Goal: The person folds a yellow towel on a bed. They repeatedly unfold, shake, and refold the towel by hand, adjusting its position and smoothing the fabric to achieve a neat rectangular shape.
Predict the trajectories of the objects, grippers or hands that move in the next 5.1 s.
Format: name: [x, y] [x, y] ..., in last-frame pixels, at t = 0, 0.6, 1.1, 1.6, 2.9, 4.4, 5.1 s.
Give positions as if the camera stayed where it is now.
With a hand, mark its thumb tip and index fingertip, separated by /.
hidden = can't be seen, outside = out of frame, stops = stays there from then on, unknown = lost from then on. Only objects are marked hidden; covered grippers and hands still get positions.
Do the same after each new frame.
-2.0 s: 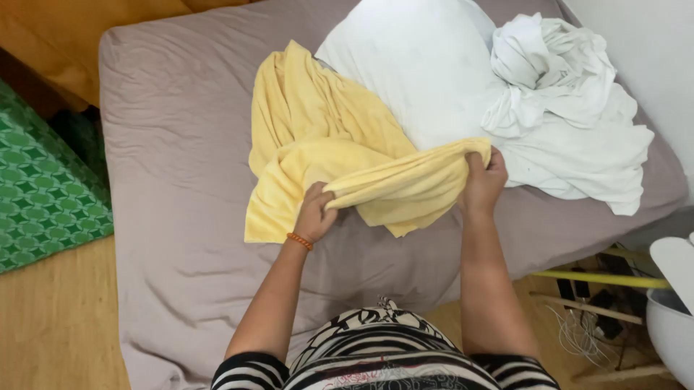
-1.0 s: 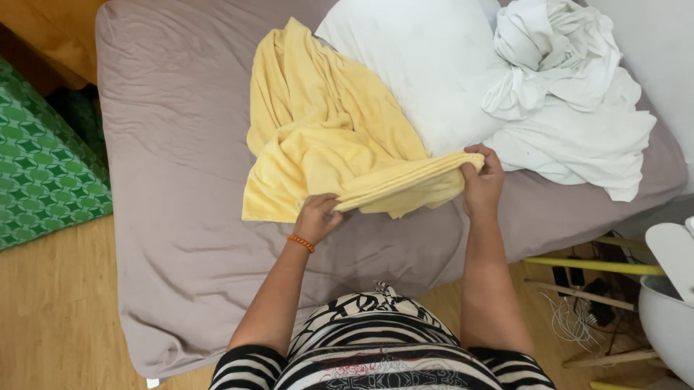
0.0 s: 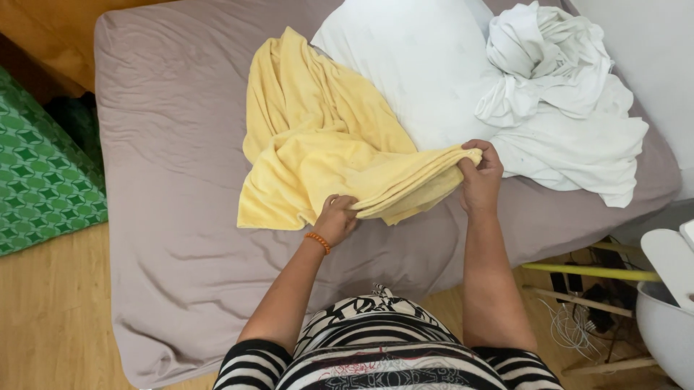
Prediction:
yellow towel: [331, 141] [329, 149] [324, 135] [301, 97] [304, 133] [332, 136] [328, 129]
left hand: [355, 222]/[358, 215] [325, 225]/[325, 209] [303, 161]/[293, 156] [293, 207]/[305, 191] [344, 201]/[351, 188] [318, 216]/[323, 209] [332, 189]/[335, 180]
right hand: [460, 159]/[465, 146] [422, 217]/[428, 204] [405, 142]/[405, 133] [411, 177]/[411, 157] [348, 206]/[351, 183] [436, 156]/[432, 151] [434, 164]/[431, 156]

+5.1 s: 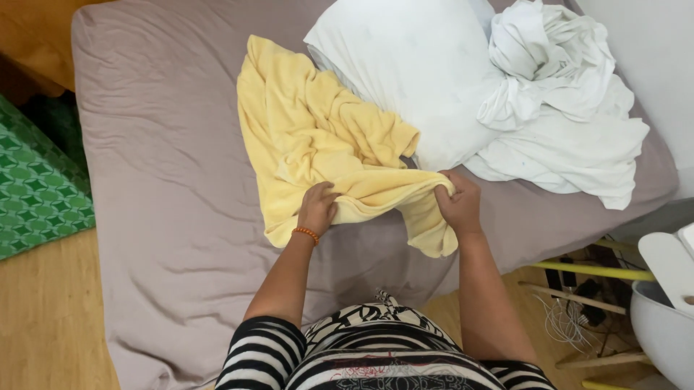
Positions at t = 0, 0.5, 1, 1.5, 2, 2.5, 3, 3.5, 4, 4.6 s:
yellow towel: [331, 146] [329, 153] [326, 154] [321, 154] [315, 173] [313, 174] [326, 163] stops
left hand: [333, 205]/[337, 195] [331, 211]/[336, 203] [335, 222]/[331, 213] [329, 242]/[329, 233] [304, 243]/[304, 234] [309, 253]/[316, 246] [330, 265]/[334, 247] [349, 243]/[344, 231] [340, 236]/[337, 230] [314, 234]/[315, 229]
right hand: [439, 184]/[436, 176] [439, 188]/[437, 179] [443, 191]/[441, 183] [436, 203]/[435, 194] [419, 243]/[423, 233] [419, 233]/[422, 222] [430, 212]/[433, 203] [426, 202]/[428, 192] [427, 200]/[430, 191] [430, 193]/[432, 185]

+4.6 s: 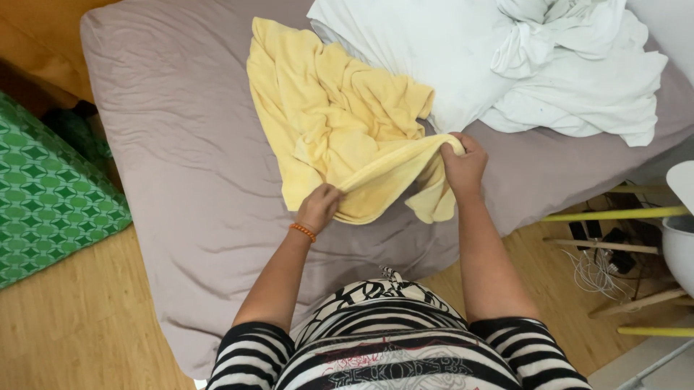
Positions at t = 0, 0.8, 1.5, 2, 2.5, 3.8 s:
yellow towel: [342, 125] [353, 123] [304, 129] [319, 154] [319, 148] [307, 134]
left hand: [336, 199]/[337, 193] [387, 218]/[376, 200] [255, 172]/[249, 163] [282, 261]/[283, 248] [291, 220]/[282, 212] [287, 235]/[284, 225]
right hand: [446, 144]/[448, 137] [440, 144]/[445, 136] [407, 181]/[409, 170] [409, 238]/[408, 231] [402, 193]/[395, 193] [397, 194]/[396, 188]

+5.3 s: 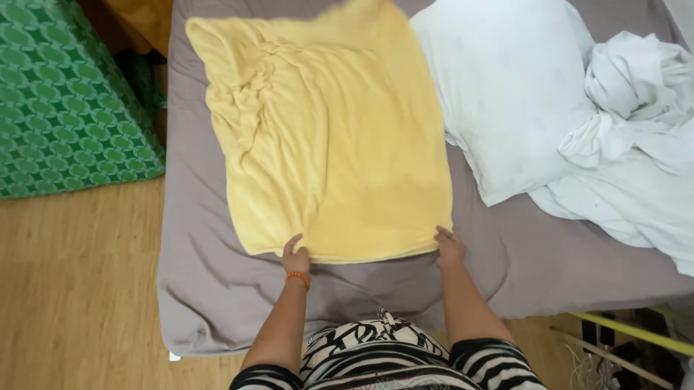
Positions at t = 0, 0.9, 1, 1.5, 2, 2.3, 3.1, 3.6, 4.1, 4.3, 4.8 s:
yellow towel: [331, 141] [348, 163] [347, 159] [351, 159] [359, 154] [353, 163] stops
left hand: [304, 250]/[300, 236] [344, 246]/[350, 232] [346, 243]/[350, 228] [289, 230]/[299, 215] [291, 213]/[268, 215] [313, 232]/[293, 216] [302, 238]/[296, 227] [306, 233]/[300, 232] [305, 238]/[293, 229] [301, 238]/[299, 238] [322, 248]/[316, 248]
right hand: [439, 234]/[439, 227] [351, 257]/[349, 227] [355, 245]/[348, 223] [363, 246]/[361, 234] [375, 248]/[373, 223] [319, 239]/[317, 208] [321, 220]/[318, 223] [324, 239]/[317, 219] [306, 237]/[302, 228] [311, 243]/[303, 232] [318, 230]/[320, 225]

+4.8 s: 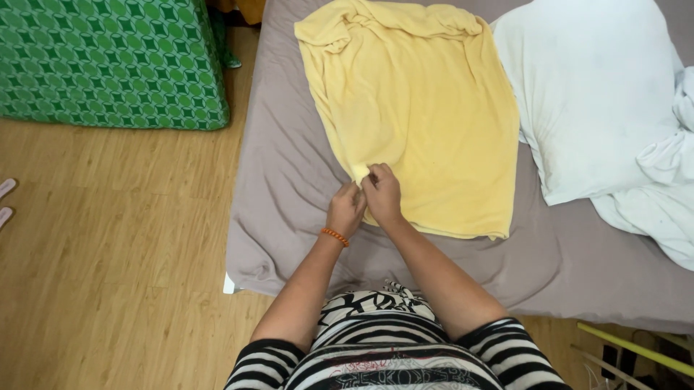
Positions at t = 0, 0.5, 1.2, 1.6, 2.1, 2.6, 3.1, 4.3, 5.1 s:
left hand: [364, 193]/[357, 192] [358, 195]/[355, 186] [341, 185]/[337, 167] [348, 188]/[342, 178] [316, 203]/[314, 200] [326, 209]/[316, 203] [308, 200]/[299, 194] [349, 179]/[348, 174] [345, 177]/[348, 161]
right hand: [363, 175]/[365, 172] [351, 182]/[352, 175] [353, 181]/[352, 171] [356, 182]/[361, 173] [381, 173]/[387, 155] [379, 173]/[384, 156] [358, 184]/[360, 167] [375, 195]/[373, 170] [355, 177]/[356, 164]

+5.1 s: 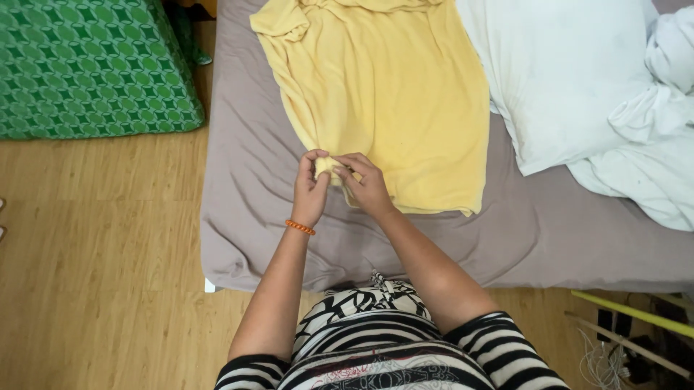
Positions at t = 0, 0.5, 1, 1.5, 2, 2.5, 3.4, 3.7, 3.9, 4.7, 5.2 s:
yellow towel: [382, 97] [384, 97] [389, 89] [387, 86] [380, 87] [382, 102] [366, 101] [366, 101] [363, 106] [366, 99] [359, 92]
left hand: [326, 172]/[327, 156] [346, 176]/[339, 152] [303, 140]/[296, 137] [253, 151]/[249, 149] [239, 167]/[238, 163] [285, 211]/[288, 213] [361, 184]/[355, 177] [344, 183]/[335, 172] [372, 200]/[351, 168] [361, 216]/[363, 200] [381, 196]/[352, 181]
right hand: [336, 171]/[335, 158] [341, 169]/[341, 164] [390, 171]/[362, 192] [426, 156]/[423, 150] [492, 161]/[484, 147] [483, 137]/[471, 120] [468, 122]/[452, 106] [468, 122]/[452, 106] [467, 121]/[450, 104] [484, 98]/[468, 84] [487, 95]/[473, 83]

